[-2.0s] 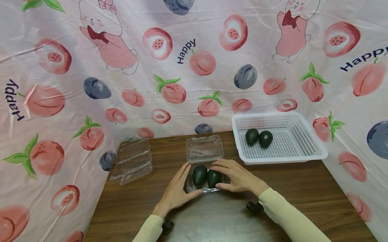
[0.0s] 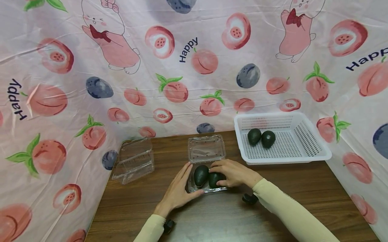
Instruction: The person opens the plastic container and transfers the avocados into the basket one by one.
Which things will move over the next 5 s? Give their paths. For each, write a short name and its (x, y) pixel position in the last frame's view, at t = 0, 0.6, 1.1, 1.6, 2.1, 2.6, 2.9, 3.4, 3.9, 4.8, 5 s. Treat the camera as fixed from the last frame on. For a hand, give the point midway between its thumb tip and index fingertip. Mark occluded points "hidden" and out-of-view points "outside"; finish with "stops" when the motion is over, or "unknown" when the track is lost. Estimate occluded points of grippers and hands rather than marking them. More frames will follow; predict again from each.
dark green avocado: (216, 179) (215, 178) (214, 179) (214, 179) (214, 178) (214, 177) (215, 175) (217, 171) (220, 167) (239, 154) (243, 151)
right hand: (206, 177) (204, 178) (205, 178) (205, 178) (205, 178) (205, 177) (206, 175) (208, 172) (212, 168) (230, 155) (235, 153)

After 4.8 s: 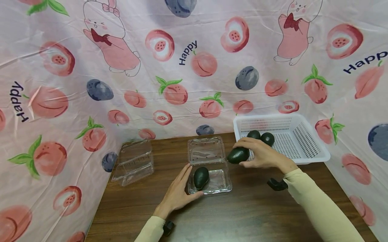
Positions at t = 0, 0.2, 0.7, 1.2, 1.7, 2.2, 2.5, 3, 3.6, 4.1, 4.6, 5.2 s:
dark green avocado: (238, 155) (242, 153) (251, 149) (261, 144) (269, 142) (275, 141) (278, 140) (282, 139) (282, 139) (280, 139) (279, 140) (277, 142)
right hand: (230, 156) (234, 154) (243, 150) (252, 145) (259, 143) (265, 142) (268, 141) (271, 141) (272, 142) stops

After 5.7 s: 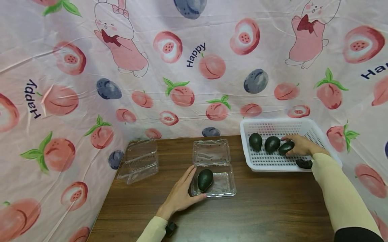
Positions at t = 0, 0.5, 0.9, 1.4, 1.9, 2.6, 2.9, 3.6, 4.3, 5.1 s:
right hand: (276, 148) (276, 147) (276, 145) (275, 142) (273, 141) (267, 144) (263, 147) (250, 155) (235, 159) (218, 169)

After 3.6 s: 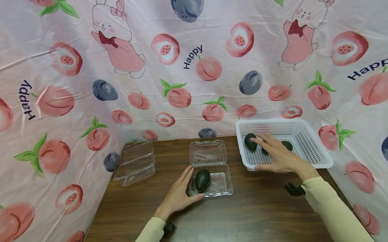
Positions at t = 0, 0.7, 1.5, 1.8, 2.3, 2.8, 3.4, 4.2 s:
right hand: (246, 153) (233, 158) (216, 168) (209, 172) (202, 178) (199, 180) (196, 182) (194, 183)

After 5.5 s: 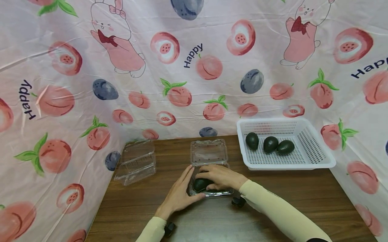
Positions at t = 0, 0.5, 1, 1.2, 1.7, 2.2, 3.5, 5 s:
dark green avocado: (202, 184) (202, 184) (203, 184) (204, 183) (206, 182) (208, 179) (213, 176) (225, 161)
right hand: (194, 183) (194, 183) (194, 183) (195, 183) (196, 181) (199, 179) (204, 176) (218, 160)

